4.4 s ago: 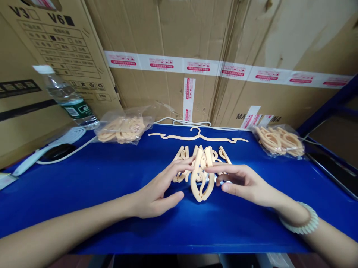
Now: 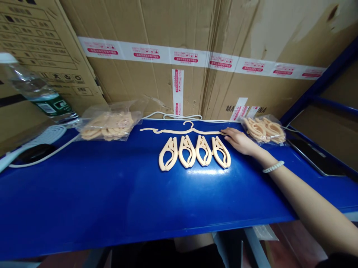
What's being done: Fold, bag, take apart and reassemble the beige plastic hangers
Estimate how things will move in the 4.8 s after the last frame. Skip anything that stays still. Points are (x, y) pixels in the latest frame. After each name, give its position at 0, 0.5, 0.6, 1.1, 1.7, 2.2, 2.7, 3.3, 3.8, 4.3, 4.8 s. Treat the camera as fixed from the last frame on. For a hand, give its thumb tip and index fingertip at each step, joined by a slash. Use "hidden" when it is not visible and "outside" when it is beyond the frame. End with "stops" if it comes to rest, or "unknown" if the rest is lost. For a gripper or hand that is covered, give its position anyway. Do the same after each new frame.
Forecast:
beige folding plastic hanger: (192, 130) (193, 130) (193, 130) (199, 125) (197, 111) (177, 129) (182, 135) (182, 133) (189, 168) (184, 169) (181, 166)
right hand: (224, 136)/(219, 131) (225, 136)/(221, 133) (225, 137)/(221, 135) (226, 137)/(225, 136) (235, 132)/(234, 129) (222, 145)/(216, 138) (222, 144)/(214, 144) (219, 147)/(214, 137) (214, 146)/(212, 143) (204, 156)/(212, 149) (199, 176)/(186, 165)

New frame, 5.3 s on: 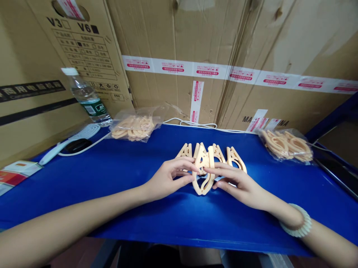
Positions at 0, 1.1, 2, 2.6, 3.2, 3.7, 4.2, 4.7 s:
beige folding plastic hanger: (236, 160) (236, 160) (236, 160) (241, 166) (228, 147) (223, 138) (221, 141) (221, 141)
beige folding plastic hanger: (203, 171) (224, 163) (252, 166) (254, 165) (243, 150) (237, 142) stops
beige folding plastic hanger: (218, 156) (218, 156) (218, 156) (221, 163) (212, 147) (208, 137) stops
beige folding plastic hanger: (199, 152) (199, 152) (199, 152) (203, 161) (197, 146) (194, 136) stops
beige folding plastic hanger: (184, 153) (184, 153) (184, 153) (186, 157) (183, 144) (179, 133) (180, 137) (180, 137)
clear plastic bag: (143, 117) (143, 117) (143, 117) (143, 117) (143, 117) (143, 117) (163, 119) (213, 172)
left hand: (195, 177)/(198, 172) (194, 182)/(202, 173) (191, 189)/(202, 182) (196, 191)/(204, 169) (201, 172)/(203, 151) (188, 145)/(194, 132) (173, 140)/(182, 130) (184, 199)/(195, 204)
right hand: (216, 183)/(204, 170) (231, 167)/(220, 158) (253, 175)/(245, 162) (229, 191)/(223, 163) (214, 169)/(212, 150) (211, 157)/(208, 140) (220, 157)/(216, 145) (226, 160)/(217, 147)

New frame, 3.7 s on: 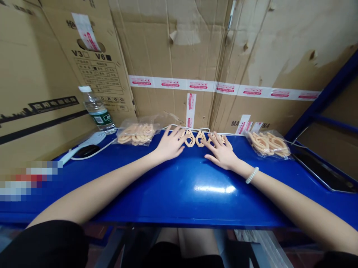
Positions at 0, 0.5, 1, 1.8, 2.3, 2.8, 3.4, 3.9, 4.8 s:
beige folding plastic hanger: (225, 142) (223, 141) (223, 141) (223, 141) (220, 140) (224, 144) (229, 152) (229, 141) (205, 164)
clear plastic bag: (144, 124) (163, 125) (203, 163) (198, 169) (203, 173) (200, 171) stops
left hand: (184, 145)/(189, 135) (172, 141)/(179, 133) (182, 186)/(190, 188) (191, 188)/(184, 193) (189, 191)/(196, 186) (191, 191)/(192, 186) (192, 190)/(193, 183) (192, 184)/(190, 179) (192, 184)/(191, 179)
right hand: (204, 156)/(201, 141) (210, 154)/(208, 145) (214, 154)/(207, 145) (214, 148)/(210, 144) (214, 147)/(215, 148) (229, 145)/(219, 138) (240, 155)/(230, 149) (240, 135)/(243, 133) (206, 179)/(207, 184)

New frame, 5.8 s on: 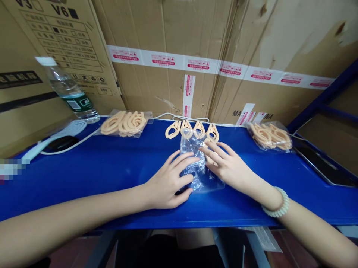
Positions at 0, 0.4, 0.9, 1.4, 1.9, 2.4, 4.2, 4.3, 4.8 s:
beige folding plastic hanger: (212, 132) (213, 134) (222, 139) (208, 202) (185, 170) (178, 157) (177, 161) stops
beige folding plastic hanger: (199, 130) (199, 130) (199, 130) (199, 130) (199, 130) (199, 130) hidden (212, 213) (205, 158)
left hand: (191, 189)/(192, 184) (196, 199)/(196, 187) (196, 226)/(200, 197) (198, 225)/(199, 200) (198, 225)/(198, 204) (198, 225)/(199, 201) stops
right hand: (208, 164)/(207, 166) (221, 134)/(208, 126) (237, 140)/(232, 142) (253, 228)/(224, 215) (191, 192)/(183, 183) (193, 184)/(182, 172) unknown

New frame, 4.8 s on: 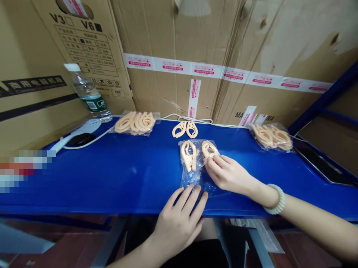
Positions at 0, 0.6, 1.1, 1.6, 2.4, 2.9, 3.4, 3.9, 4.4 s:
beige folding plastic hanger: (192, 130) (192, 130) (195, 129) (204, 130) (219, 181) (196, 169) (199, 171) (192, 159) (188, 155)
left hand: (204, 214)/(207, 193) (204, 215)/(208, 193) (204, 214)/(207, 192) (204, 214)/(208, 193) (205, 213)/(207, 193) (203, 213)/(204, 197) (192, 199)/(197, 184) (190, 190)/(194, 170) (191, 189)/(195, 170)
right hand: (208, 168)/(208, 168) (204, 149)/(199, 147) (200, 130)/(190, 126) (215, 128)/(209, 129) (251, 207)/(228, 195) (201, 197)/(201, 196) (207, 203)/(206, 201) (198, 187)/(195, 182) (197, 131)/(189, 131)

